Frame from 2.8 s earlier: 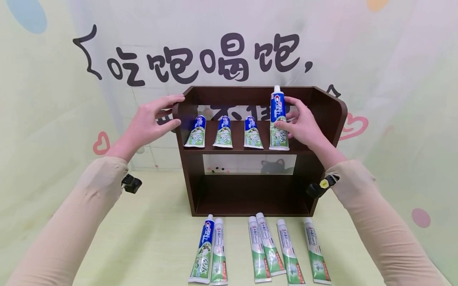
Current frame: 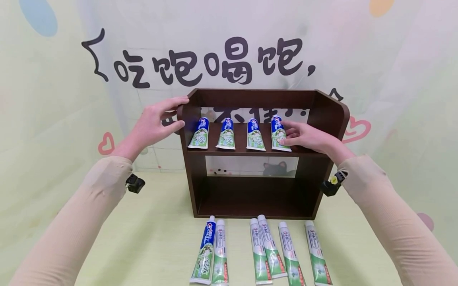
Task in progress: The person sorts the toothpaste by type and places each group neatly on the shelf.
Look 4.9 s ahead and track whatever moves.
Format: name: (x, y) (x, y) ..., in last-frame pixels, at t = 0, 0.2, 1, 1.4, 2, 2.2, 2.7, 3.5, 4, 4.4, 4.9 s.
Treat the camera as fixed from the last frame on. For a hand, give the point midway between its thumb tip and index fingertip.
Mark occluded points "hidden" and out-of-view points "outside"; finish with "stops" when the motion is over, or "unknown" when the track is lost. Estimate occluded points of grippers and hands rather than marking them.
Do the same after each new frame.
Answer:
right hand: (271, 132) (271, 132) (271, 134) (271, 134) (272, 134) (272, 135) (271, 127) (259, 127) (246, 137) (236, 148) (225, 163)

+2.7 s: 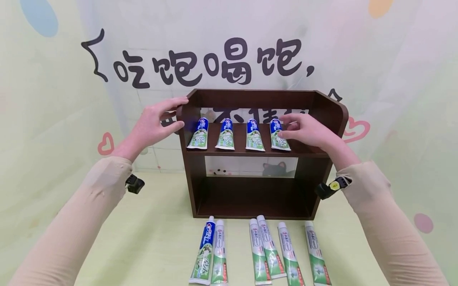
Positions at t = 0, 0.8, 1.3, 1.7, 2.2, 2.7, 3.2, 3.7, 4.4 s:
right hand: (270, 128) (258, 127) (246, 137) (235, 148) (225, 163) (216, 177) (210, 188) (207, 197) (202, 214)

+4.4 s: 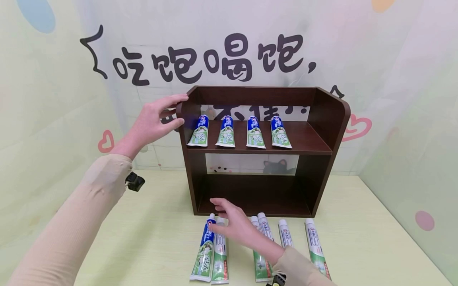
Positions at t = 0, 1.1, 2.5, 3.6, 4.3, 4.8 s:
blue and green toothpaste tube: (205, 249) (205, 249) (205, 249) (204, 248) (209, 247) (217, 244)
white and green toothpaste tube: (220, 250) (220, 252) (240, 247) stops
right hand: (202, 212) (200, 228) (219, 235) (191, 235) (195, 235) (203, 229)

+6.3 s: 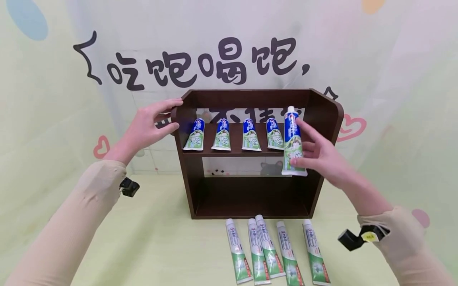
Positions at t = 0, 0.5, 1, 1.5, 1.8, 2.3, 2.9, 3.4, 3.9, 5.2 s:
blue and green toothpaste tube: (293, 143) (299, 126) (302, 128) (300, 132) stops
right hand: (283, 139) (289, 123) (289, 125) (289, 132) (289, 135) (290, 135) (287, 137) (289, 136) (297, 143) (303, 209)

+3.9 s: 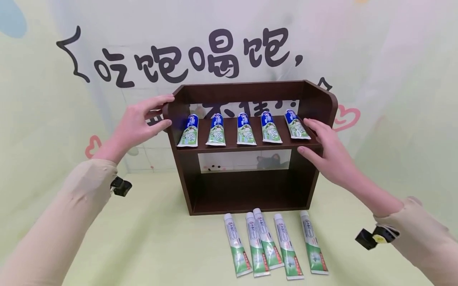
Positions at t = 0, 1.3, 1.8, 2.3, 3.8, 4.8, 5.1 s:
white and green toothpaste tube: (312, 243) (312, 243) (312, 243) (311, 243) (293, 224) (238, 189) (231, 182)
right hand: (292, 136) (299, 202) (303, 227) (301, 233) (281, 211) (232, 180) (225, 174)

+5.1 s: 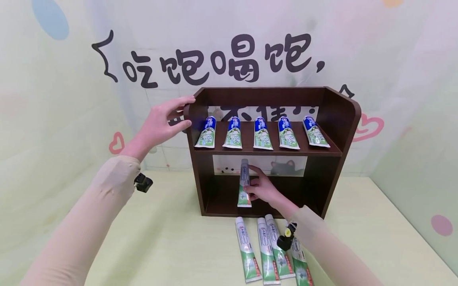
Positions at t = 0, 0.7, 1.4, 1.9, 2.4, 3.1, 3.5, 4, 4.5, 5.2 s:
white and green toothpaste tube: (245, 184) (226, 179) (219, 188) (216, 191) (214, 193) stops
right hand: (239, 176) (221, 172) (215, 182) (212, 187) (208, 192) (207, 194) (207, 195) (208, 194) (213, 186) (239, 188)

